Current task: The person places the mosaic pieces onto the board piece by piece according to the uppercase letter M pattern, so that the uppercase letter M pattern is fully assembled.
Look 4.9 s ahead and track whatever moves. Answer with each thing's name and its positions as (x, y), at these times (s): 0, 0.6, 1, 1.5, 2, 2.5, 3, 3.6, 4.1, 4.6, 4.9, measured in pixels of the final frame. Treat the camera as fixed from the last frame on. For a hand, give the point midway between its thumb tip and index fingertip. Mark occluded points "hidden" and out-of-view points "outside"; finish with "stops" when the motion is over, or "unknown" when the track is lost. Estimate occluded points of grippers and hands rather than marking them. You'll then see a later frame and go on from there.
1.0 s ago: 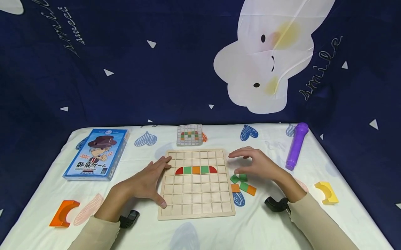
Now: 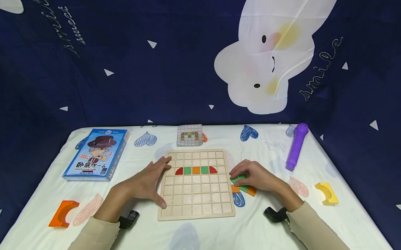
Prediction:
green square tile: (235, 179) (236, 179) (237, 175) (232, 169) (216, 175) (196, 179) (181, 179) (179, 182) stops
right hand: (229, 183) (230, 185) (230, 180) (226, 173) (211, 179) (191, 183) (177, 183) (175, 187) stops

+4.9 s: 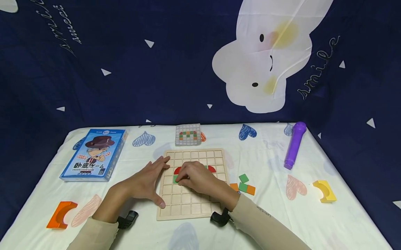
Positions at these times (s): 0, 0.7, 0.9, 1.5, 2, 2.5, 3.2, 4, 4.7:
orange square tile: (251, 190) (251, 190) (251, 190) (251, 190) (251, 190) (251, 191) (252, 191) (249, 185) (220, 185)
right hand: (172, 185) (177, 180) (187, 182) (230, 182) (245, 190) (247, 196) (247, 195) (245, 189) (216, 189)

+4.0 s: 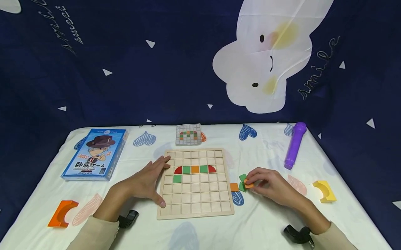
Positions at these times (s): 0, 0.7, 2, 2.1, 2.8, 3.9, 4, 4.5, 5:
orange square tile: (249, 185) (220, 185) (179, 187) stops
right hand: (245, 189) (216, 189) (173, 192) (172, 192) (171, 194) (189, 187) (194, 187) (227, 183) (239, 182)

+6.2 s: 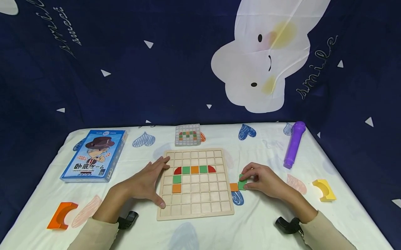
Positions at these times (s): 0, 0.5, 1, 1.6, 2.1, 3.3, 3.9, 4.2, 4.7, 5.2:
green square tile: (244, 181) (241, 180) (225, 175) (203, 177) (196, 178) stops
right hand: (238, 186) (237, 182) (221, 177) (199, 180) (191, 182) (191, 184) (197, 174) (211, 170) (233, 182) (237, 191)

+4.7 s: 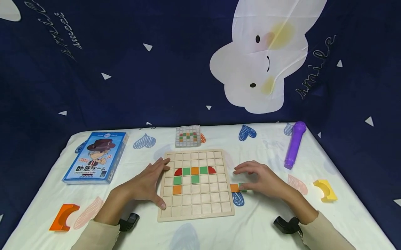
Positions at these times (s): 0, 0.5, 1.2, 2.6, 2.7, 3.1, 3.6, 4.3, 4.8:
green square tile: (242, 187) (242, 187) (243, 187) (219, 178) (217, 178) (214, 178) stops
right hand: (233, 182) (237, 191) (237, 190) (214, 180) (213, 180) (209, 181) stops

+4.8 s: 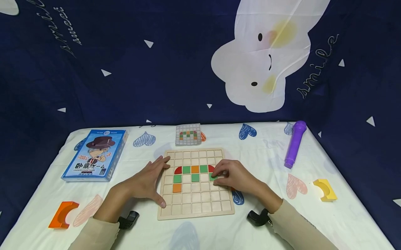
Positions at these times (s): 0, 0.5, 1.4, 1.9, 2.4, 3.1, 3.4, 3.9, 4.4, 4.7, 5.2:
orange square tile: (235, 187) (235, 187) (235, 187) (234, 188) (235, 188) (234, 187) (235, 185) (230, 182) (219, 184) (216, 185) (214, 186)
right hand: (209, 182) (218, 181) (232, 191) (231, 192) (231, 192) (232, 191) (233, 189) (228, 186) (216, 188) (213, 189) (210, 190)

